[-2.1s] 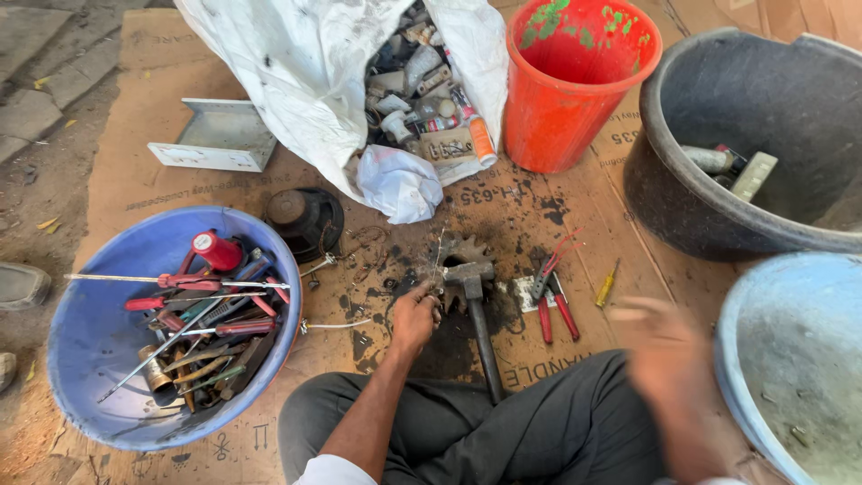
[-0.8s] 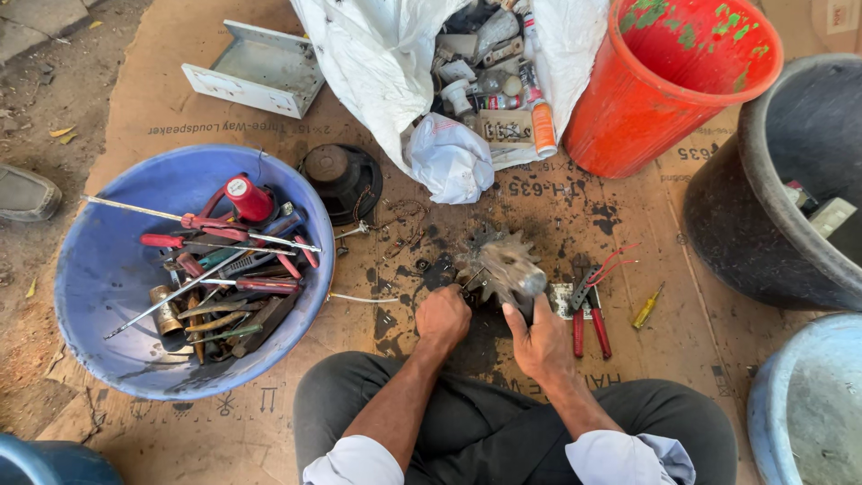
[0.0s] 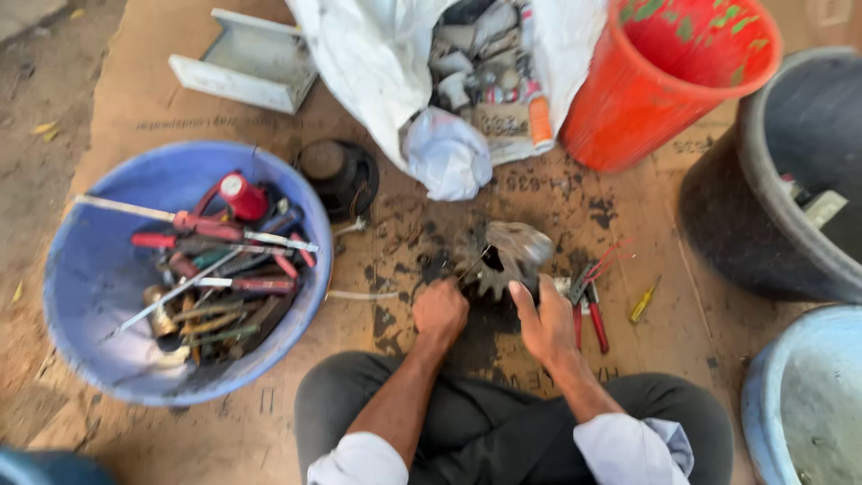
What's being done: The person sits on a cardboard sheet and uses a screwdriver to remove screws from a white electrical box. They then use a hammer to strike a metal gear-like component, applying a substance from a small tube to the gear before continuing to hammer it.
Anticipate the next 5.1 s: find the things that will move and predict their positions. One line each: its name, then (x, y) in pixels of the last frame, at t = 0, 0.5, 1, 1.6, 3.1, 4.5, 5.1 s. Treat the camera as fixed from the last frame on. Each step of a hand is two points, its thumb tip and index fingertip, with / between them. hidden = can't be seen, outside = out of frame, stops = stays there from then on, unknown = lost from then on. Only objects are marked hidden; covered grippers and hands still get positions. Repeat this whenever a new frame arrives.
steel hammer with dark handle: (528, 280) (516, 273) (520, 292) (524, 295) (527, 296) (521, 299) (515, 298)
thin metal wire piece with small fittings: (463, 272) (464, 267) (471, 268) (485, 250) (470, 250) (483, 251) (429, 243)
left hand: (457, 295)/(455, 290) (459, 295)/(457, 294) (453, 287)/(454, 284) (471, 273)/(467, 264) (478, 273)/(476, 268) (489, 277)/(489, 276) (443, 256)/(437, 251)
right hand: (519, 297)/(531, 299) (509, 291)/(524, 288) (508, 287)/(518, 292) (507, 304)/(525, 302) (517, 291)/(533, 284) (517, 295)/(536, 281) (466, 325)/(469, 326)

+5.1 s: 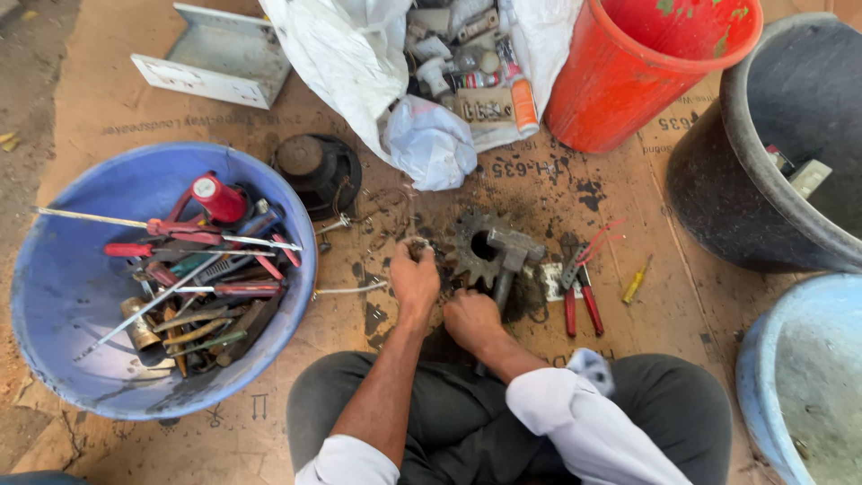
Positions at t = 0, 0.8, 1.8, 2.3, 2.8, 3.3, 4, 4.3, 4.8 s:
steel hammer with dark handle: (502, 288) (502, 288) (507, 288) (522, 269) (525, 277) (540, 277) (497, 285) (515, 303) (508, 307)
thin metal wire piece with small fittings: (412, 236) (456, 237) (473, 244) (462, 252) (459, 252) (465, 250) (454, 261) (450, 261) (430, 233)
left hand: (428, 249)/(421, 244) (440, 262)/(443, 251) (460, 262)/(448, 277) (442, 273)/(445, 264) (441, 280)/(447, 266) (443, 279)/(446, 265) (440, 277)/(443, 264) (433, 270)/(432, 248) (419, 252)/(415, 237)
right hand: (456, 317)/(459, 318) (517, 320)/(514, 311) (487, 318)/(495, 313) (510, 302)/(526, 281) (513, 307)/(530, 283) (525, 305)/(543, 278) (495, 309)/(513, 295) (498, 320)/(507, 326) (466, 272)/(470, 262)

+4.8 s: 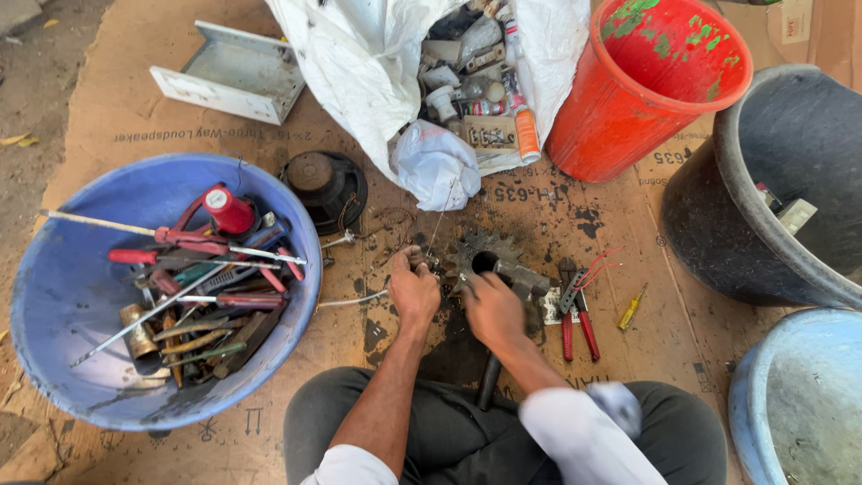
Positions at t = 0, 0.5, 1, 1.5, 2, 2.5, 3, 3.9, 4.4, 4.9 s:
steel hammer with dark handle: (506, 323) (506, 323) (506, 323) (506, 323) (506, 323) (506, 323) (505, 320) (490, 287) (488, 293) (489, 284)
thin metal wire piece with small fittings: (431, 248) (457, 244) (472, 251) (470, 299) (467, 295) (474, 293) (444, 280) (445, 267) stops
left hand: (420, 266)/(417, 252) (442, 270)/(438, 257) (461, 286)/(457, 274) (453, 288)/(456, 290) (446, 270)/(445, 264) (465, 282)/(466, 274) (420, 259)/(416, 263) (427, 253)/(425, 253) stops
right hand: (465, 287)/(470, 278) (580, 314)/(580, 297) (651, 348)/(649, 337) (489, 301)/(484, 298) (481, 309)/(481, 296) (485, 301)/(483, 305) (498, 321)/(515, 315) (481, 304)/(498, 279) (483, 307)/(500, 289) (488, 298)/(502, 285)

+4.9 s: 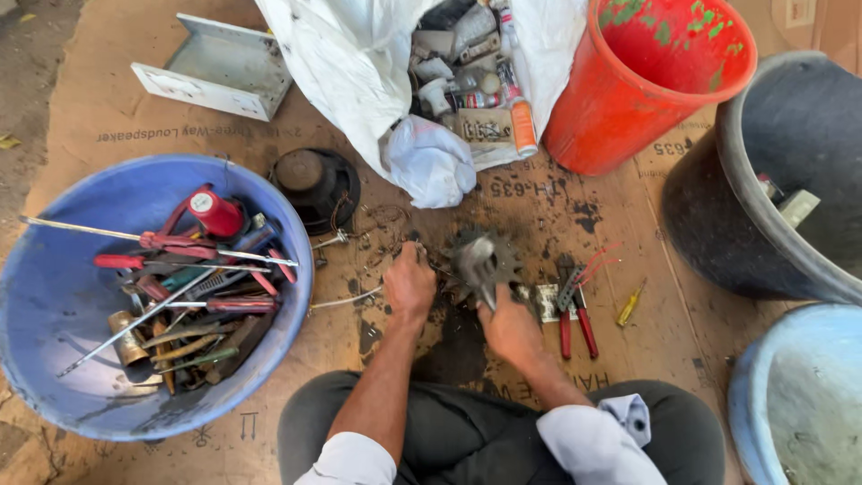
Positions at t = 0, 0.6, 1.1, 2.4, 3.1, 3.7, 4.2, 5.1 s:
steel hammer with dark handle: (486, 290) (482, 296) (502, 331) (492, 327) (535, 297) (553, 300) (518, 288) (519, 355)
thin metal wire piece with small fittings: (438, 272) (433, 268) (451, 272) (403, 258) (429, 276) (425, 272) (430, 281) (441, 259)
left hand: (423, 256)/(417, 254) (422, 265)/(420, 260) (443, 281)/(449, 267) (403, 249)/(404, 243) (411, 258)/(405, 233) (409, 270)/(405, 231) (410, 255)/(403, 231) (448, 263)/(441, 252)
right hand: (486, 304)/(501, 289) (488, 312)/(504, 292) (486, 334)/(493, 337) (608, 339)/(606, 320) (507, 314)/(519, 300) (513, 309)/(523, 294) (499, 309)/(520, 283) (500, 352)/(504, 361)

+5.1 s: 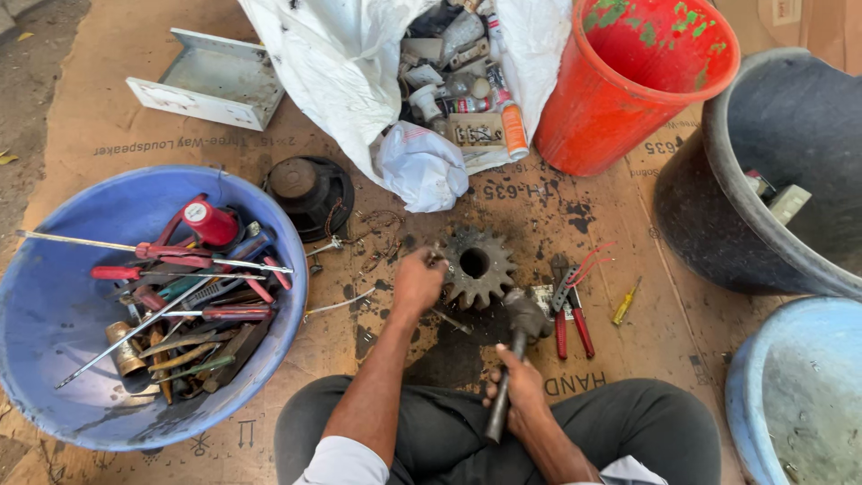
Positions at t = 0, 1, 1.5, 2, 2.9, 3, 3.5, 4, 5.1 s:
thin metal wire piece with small fittings: (438, 259) (474, 297) (436, 290) (451, 306) (482, 303) (499, 304) (439, 276) (339, 188) hidden
left hand: (445, 263)/(438, 253) (480, 304)/(480, 291) (407, 251)/(412, 241) (424, 269)/(437, 258) (463, 289)/(483, 304) (442, 281)/(462, 280) (420, 278)/(415, 264) (345, 255)/(328, 248) (406, 261)/(391, 247)
right hand: (497, 351)/(501, 360) (494, 306)/(489, 301) (692, 330)/(692, 323) (569, 342)/(552, 329) (489, 314)/(486, 318) (503, 310)/(500, 316) (465, 277)/(461, 274) (353, 191)/(352, 191) (712, 343)/(716, 337)

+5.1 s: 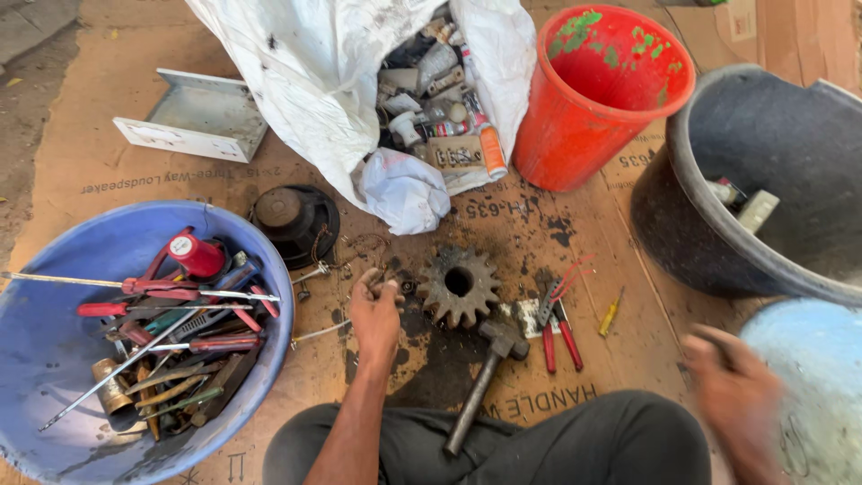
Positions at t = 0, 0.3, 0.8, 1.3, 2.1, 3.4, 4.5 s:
steel hammer with dark handle: (489, 366) (489, 366) (489, 366) (489, 366) (498, 372) (466, 322) (480, 316)
orange tube with white cap: (492, 151) (492, 151) (500, 151) (457, 243) (430, 314) (423, 308) (427, 303)
left hand: (393, 284)/(377, 272) (392, 278)/(377, 266) (340, 267)/(330, 261) (446, 277)/(443, 269) (421, 342)/(402, 324) (412, 338)/(400, 328) (416, 333)/(403, 322)
right hand: (695, 347)/(698, 340) (460, 225)/(470, 216) (497, 177)/(510, 163) (479, 278)/(477, 274) (478, 372)/(480, 371) (458, 331)/(477, 322) (472, 320)/(489, 316)

